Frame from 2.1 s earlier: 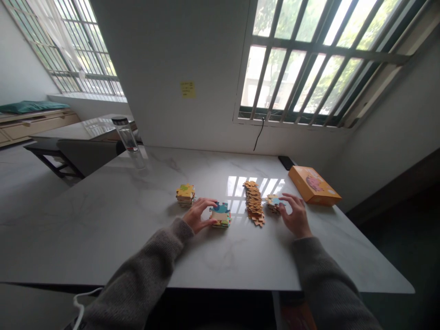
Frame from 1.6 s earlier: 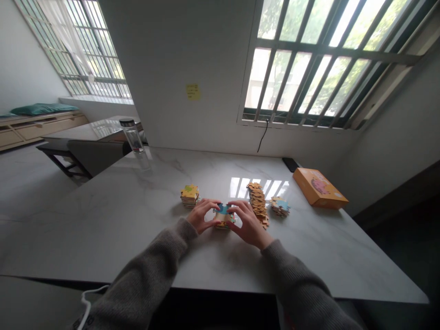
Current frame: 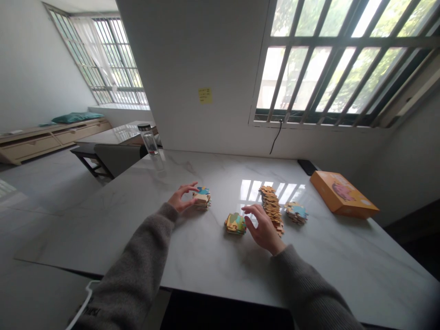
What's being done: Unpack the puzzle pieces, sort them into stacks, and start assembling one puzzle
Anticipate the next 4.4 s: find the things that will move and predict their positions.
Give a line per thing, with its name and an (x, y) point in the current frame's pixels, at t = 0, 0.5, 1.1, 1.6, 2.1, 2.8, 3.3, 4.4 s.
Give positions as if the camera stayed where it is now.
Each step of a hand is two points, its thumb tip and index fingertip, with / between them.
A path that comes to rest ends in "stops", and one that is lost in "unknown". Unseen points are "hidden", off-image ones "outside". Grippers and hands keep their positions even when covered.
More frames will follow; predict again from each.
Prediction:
green and yellow puzzle piece: (235, 221) (236, 221) (238, 223) (238, 216) (238, 224) (191, 184) (194, 187) (199, 188)
left hand: (196, 198)/(197, 192) (226, 217)/(231, 214) (230, 230)/(235, 220) (237, 227)/(233, 215) (236, 234)/(240, 225) (191, 191)/(190, 185) (194, 194)/(192, 188) (195, 196)/(193, 191)
right hand: (247, 217)/(242, 212) (241, 229)/(238, 220) (244, 231)/(240, 220) (247, 213)/(247, 205) (243, 218)/(244, 202) (251, 216)/(248, 203) (223, 204)/(217, 201) (204, 198)/(202, 184)

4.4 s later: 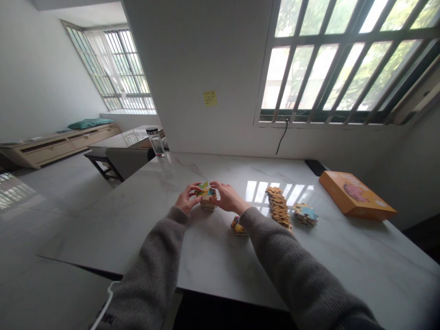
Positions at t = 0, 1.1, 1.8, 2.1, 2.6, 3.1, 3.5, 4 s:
yellow and gray puzzle piece: (239, 224) (239, 224) (246, 225) (248, 220) (243, 220) (262, 214) (309, 210) (309, 211)
left hand: (202, 197)/(200, 192) (214, 208)/(215, 207) (239, 231)/(239, 225) (238, 224)/(239, 213) (239, 211)/(236, 208) (236, 215)/(237, 211) (240, 228)/(242, 222) (239, 229)/(240, 222)
right hand: (211, 199)/(209, 185) (228, 202)/(227, 197) (251, 234)/(247, 223) (251, 229)/(251, 217) (247, 232)/(246, 221) (267, 222)/(265, 213) (315, 219)/(316, 211) (312, 216)/(309, 210)

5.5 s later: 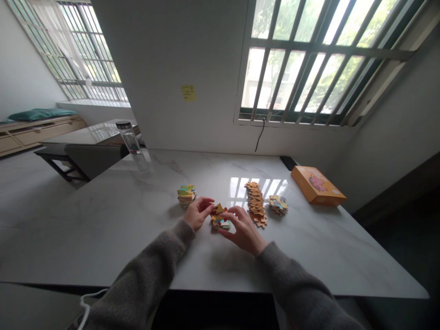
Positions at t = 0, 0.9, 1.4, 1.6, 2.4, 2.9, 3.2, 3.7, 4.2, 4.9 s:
pink and yellow patterned puzzle piece: (219, 213) (248, 205) (278, 201) stops
pink, teal and cream puzzle piece: (223, 224) (223, 224) (223, 224) (223, 224) (222, 218) (184, 187) stops
left hand: (216, 206)/(214, 203) (215, 218)/(218, 213) (218, 226)/(220, 216) (217, 226)/(219, 216) (219, 227)/(221, 217) (180, 193)/(183, 188) (181, 196)/(184, 192) (199, 205)/(200, 202) (218, 230)/(219, 219) (225, 230)/(225, 218)
right hand: (221, 229)/(221, 217) (251, 214)/(250, 205) (285, 208)/(283, 202) (284, 206)/(281, 201) (227, 226)/(224, 215) (234, 221)/(229, 210) (233, 222)/(227, 211) (230, 225)/(224, 217) (231, 231)/(225, 216) (231, 212)/(229, 209)

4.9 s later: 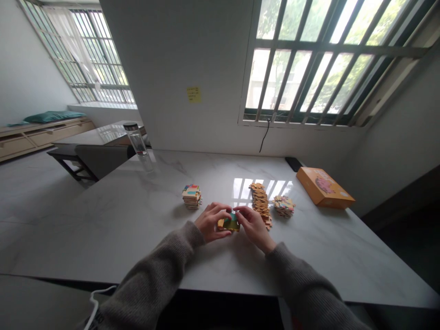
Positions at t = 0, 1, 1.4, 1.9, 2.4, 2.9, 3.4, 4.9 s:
green and teal puzzle piece: (230, 221) (189, 188) stops
yellow, teal and gray puzzle piece: hidden (225, 220) (225, 220) (225, 220) (226, 216) (276, 200) (284, 202) (285, 202)
orange patterned puzzle piece: hidden hidden hidden hidden hidden (226, 221) (226, 221) (244, 209)
left hand: (229, 231)/(230, 220) (186, 193)/(189, 190) (187, 196)/(190, 191) (223, 228)/(227, 215) (223, 223)/(224, 214) (222, 228)/(225, 216) (222, 228)/(224, 218) (223, 232)/(225, 217)
right hand: (236, 213)/(234, 211) (238, 216)/(234, 209) (237, 216)/(233, 210) (231, 229)/(228, 215) (233, 225)/(230, 212) (276, 207)/(276, 201) (289, 208)/(288, 204) (251, 216)/(248, 207)

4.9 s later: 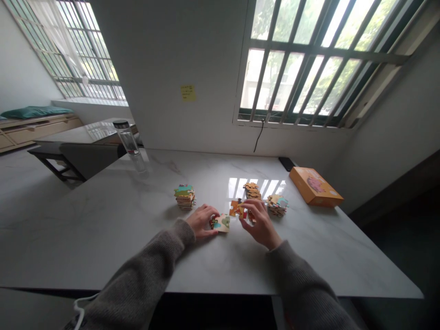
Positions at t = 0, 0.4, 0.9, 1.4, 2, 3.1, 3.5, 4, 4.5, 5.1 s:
orange patterned puzzle piece: (238, 209) (278, 201) stops
cream puzzle piece with green and teal patches: (221, 223) (221, 219) (222, 215) (220, 217) (208, 196) (183, 190) (183, 190) (183, 190) hidden hidden
olive green puzzle piece: hidden hidden hidden hidden (219, 221) (219, 221) (219, 221) (220, 215) (178, 185) (184, 190)
left hand: (217, 232)/(219, 217) (217, 226)/(217, 216) (219, 221)/(217, 213) (217, 224)/(219, 215) (186, 203)/(186, 206) (198, 215)/(202, 213) (215, 229)/(218, 220) (213, 223)/(215, 218) (176, 194)/(176, 188) (177, 195)/(181, 191)
right hand: (244, 216)/(242, 207) (281, 205)/(282, 200) (244, 215)/(242, 203) (225, 223)/(223, 212) (210, 203)/(211, 196) (225, 229)/(221, 220) (227, 228)/(225, 222) (227, 225)/(222, 213) (231, 219)/(226, 209) (232, 218)/(227, 209)

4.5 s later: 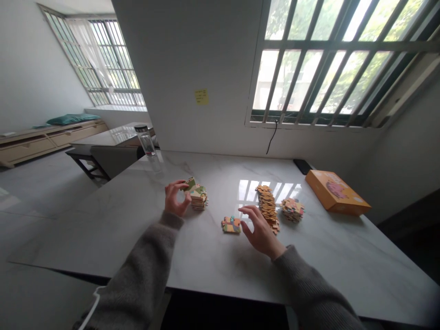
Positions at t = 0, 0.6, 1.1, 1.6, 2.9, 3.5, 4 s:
orange and teal multicolored puzzle piece: (231, 224) (231, 224) (231, 224) (232, 222) (194, 186) (197, 190) (198, 190)
left hand: (190, 195)/(190, 189) (191, 195)/(194, 192) (215, 215)/(219, 212) (227, 229)/(231, 219) (189, 192)/(189, 189) (191, 195)/(193, 193) (225, 233)/(230, 221)
right hand: (244, 221)/(239, 211) (245, 221)/(240, 212) (239, 232)/(235, 223) (241, 229)/(236, 219) (249, 219)/(247, 204) (245, 221)/(239, 212) (239, 233)/(233, 217)

